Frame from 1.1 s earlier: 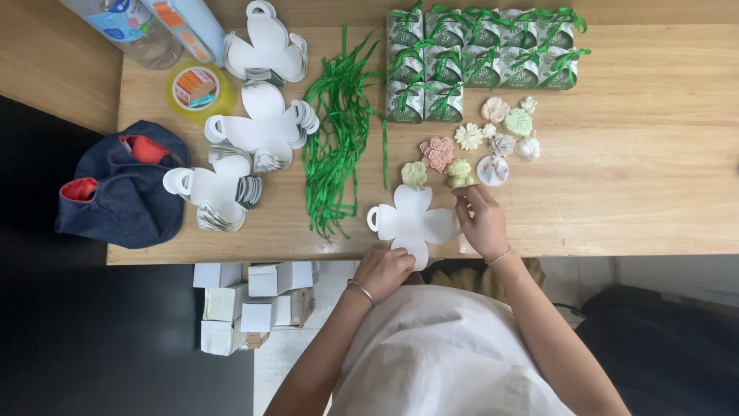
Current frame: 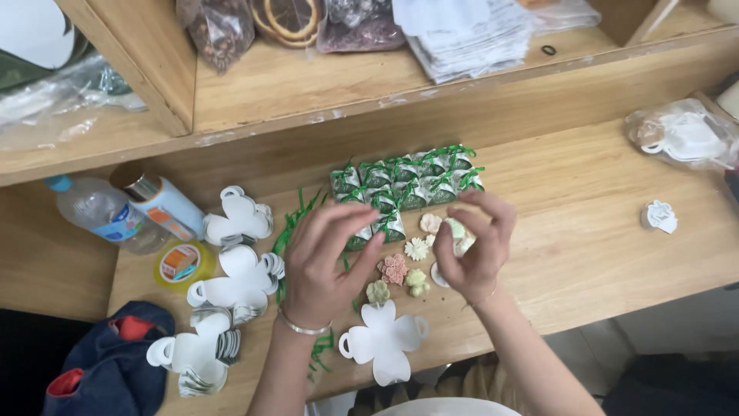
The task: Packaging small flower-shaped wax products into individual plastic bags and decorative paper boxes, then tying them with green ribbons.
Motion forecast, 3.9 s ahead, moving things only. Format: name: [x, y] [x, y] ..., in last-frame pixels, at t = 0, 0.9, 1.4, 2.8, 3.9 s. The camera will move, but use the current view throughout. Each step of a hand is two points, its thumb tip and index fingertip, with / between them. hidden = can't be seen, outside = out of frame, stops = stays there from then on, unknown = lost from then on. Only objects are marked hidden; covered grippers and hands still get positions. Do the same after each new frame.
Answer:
small translucent printed plastic bag: hidden [443, 65] [457, 80] [393, 299] [407, 324]
left hand: [380, 235]/[372, 213] [450, 113]/[453, 52] [461, 120]/[448, 56] [380, 291]/[351, 269] [396, 332]/[387, 282]
right hand: [446, 220]/[456, 209] [455, 118]/[453, 94] [470, 126]/[467, 112] [418, 343]/[403, 300] [436, 299]/[432, 304]

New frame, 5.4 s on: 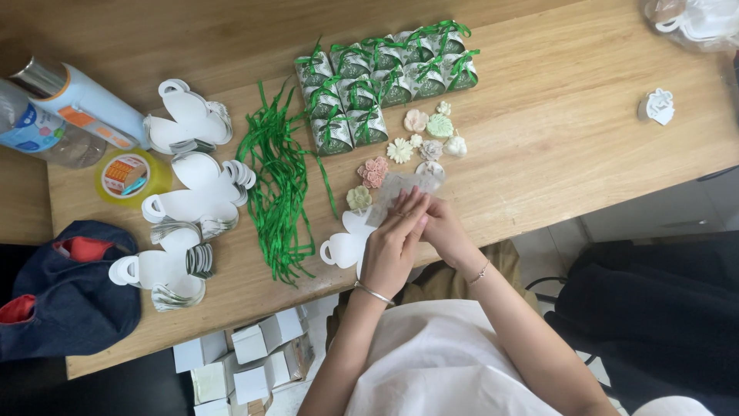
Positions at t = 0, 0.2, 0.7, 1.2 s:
small translucent printed plastic bag: [401, 196] [390, 209] [392, 259] [366, 260]
left hand: [423, 219]/[426, 195] [432, 253]/[424, 215] [404, 285]/[385, 218] [383, 274]/[350, 218]
right hand: [413, 206]/[403, 202] [404, 223]/[392, 196] [400, 267]/[373, 258] [434, 206]/[423, 198]

